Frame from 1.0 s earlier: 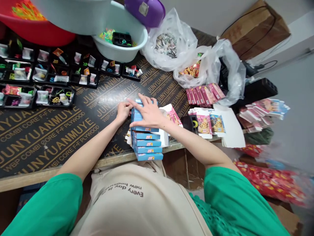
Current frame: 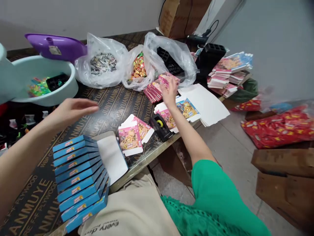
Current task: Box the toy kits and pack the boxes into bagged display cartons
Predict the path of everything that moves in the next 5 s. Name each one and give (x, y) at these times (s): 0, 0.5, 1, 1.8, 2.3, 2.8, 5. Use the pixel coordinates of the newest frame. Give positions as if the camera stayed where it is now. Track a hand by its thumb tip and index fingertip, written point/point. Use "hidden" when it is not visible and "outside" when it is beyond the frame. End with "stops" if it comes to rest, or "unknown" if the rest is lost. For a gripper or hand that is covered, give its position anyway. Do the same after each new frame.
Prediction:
stack of pink toy boxes: (155, 91) (159, 92) (136, 93) (112, 109) (108, 109) (123, 144) (110, 173)
stack of pink toy boxes: (168, 83) (168, 84) (150, 90) (139, 93) (139, 93) (139, 93) (120, 105)
left hand: (99, 109)/(100, 108) (158, 85)/(157, 94) (139, 89)/(139, 93) (103, 124)/(110, 96) (100, 119)/(102, 91) (97, 214)/(93, 150) (115, 112)/(117, 88)
right hand: (160, 81)/(163, 77) (176, 77)/(173, 87) (154, 84)/(154, 92) (124, 94)/(119, 88) unknown

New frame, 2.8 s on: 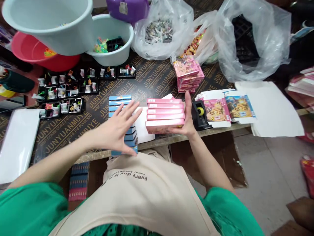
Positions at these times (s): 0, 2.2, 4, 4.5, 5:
stack of pink toy boxes: (165, 116) (145, 135) stops
stack of pink toy boxes: (188, 74) (165, 82) (142, 110) (140, 110) (137, 104)
left hand: (138, 155)/(146, 109) (162, 86)/(170, 62) unknown
right hand: (166, 129)/(188, 91) (199, 73)/(198, 72) (139, 122)/(135, 86) (129, 126)/(123, 99) (126, 118)/(121, 97)

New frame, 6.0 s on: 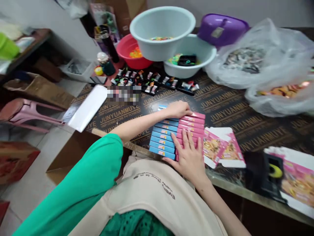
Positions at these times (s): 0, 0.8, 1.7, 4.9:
stack of blue toy boxes: (167, 119) (167, 119) (167, 119) (161, 131)
stack of blue toy boxes: (162, 142) (162, 142) (162, 142) (155, 158)
stack of pink toy boxes: (189, 144) (189, 144) (189, 144) (184, 170)
stack of pink toy boxes: (193, 122) (193, 122) (193, 122) (192, 140)
printed display carton with white interior: (178, 136) (178, 136) (178, 136) (172, 149)
clear self-seal plastic bag: hidden (84, 106) (180, 77) (184, 106)
left hand: (191, 112)/(187, 115) (88, 101)/(86, 102) (162, 70)/(152, 52) (154, 115)/(154, 118)
right hand: (162, 157)/(171, 133) (163, 159)/(171, 134) (191, 91)/(191, 99) (197, 129)/(195, 133)

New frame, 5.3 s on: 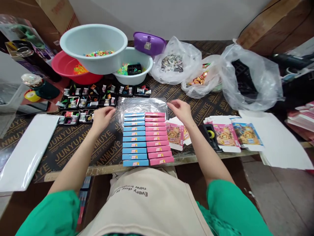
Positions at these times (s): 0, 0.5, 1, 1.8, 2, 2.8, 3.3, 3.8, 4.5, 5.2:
stack of blue toy boxes: (134, 123) (134, 123) (134, 123) (127, 132) (133, 128) (136, 151) stops
stack of blue toy boxes: (135, 150) (135, 150) (135, 150) (132, 157) hidden hidden hidden hidden hidden hidden
stack of pink toy boxes: (156, 122) (156, 122) (156, 122) (151, 128) (160, 126) (169, 150) stops
printed display carton with white interior: (146, 140) (146, 140) (146, 140) (142, 145) (147, 147) (152, 168) stops
clear self-seal plastic bag: (143, 108) (144, 108) (145, 150) (143, 151) (148, 142) (150, 135) (156, 147) (135, 157) (154, 159) (154, 150)
thin adhesive backing strip: hidden hidden hidden hidden hidden hidden hidden (101, 124) (189, 93) hidden
left hand: (117, 110)/(118, 111) (129, 106)/(127, 108) (119, 195)/(120, 198) (138, 186)/(134, 188) (126, 138)/(123, 140) (85, 105)/(74, 94) (142, 151)/(128, 126) (86, 130)/(103, 122) (76, 133)/(92, 129) (61, 138)/(63, 135)
right hand: (167, 104)/(169, 103) (165, 109)/(163, 110) (177, 176)/(174, 176) (165, 179)/(159, 179) (173, 124)/(171, 129) (197, 104)/(200, 105) (144, 200)/(133, 161) (108, 130)/(99, 121) (274, 85)/(237, 65) (270, 197)/(299, 181)

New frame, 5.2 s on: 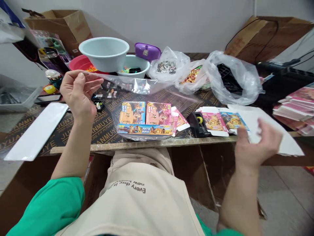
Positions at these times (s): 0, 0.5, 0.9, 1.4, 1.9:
stack of blue toy boxes: (133, 112) (133, 112) (133, 112) (136, 104) (134, 102)
stack of pink toy boxes: (159, 113) (159, 113) (159, 113) (156, 110) (156, 106)
printed display carton with white interior: (145, 128) (145, 128) (145, 128) (146, 119) (145, 117)
clear self-seal plastic bag: (145, 105) (138, 105) (143, 116) (152, 115) (148, 112)
right hand: (232, 135)/(250, 121) (150, 83)/(148, 87) (147, 123)/(147, 131) (143, 131)/(142, 133) (143, 127)/(142, 128)

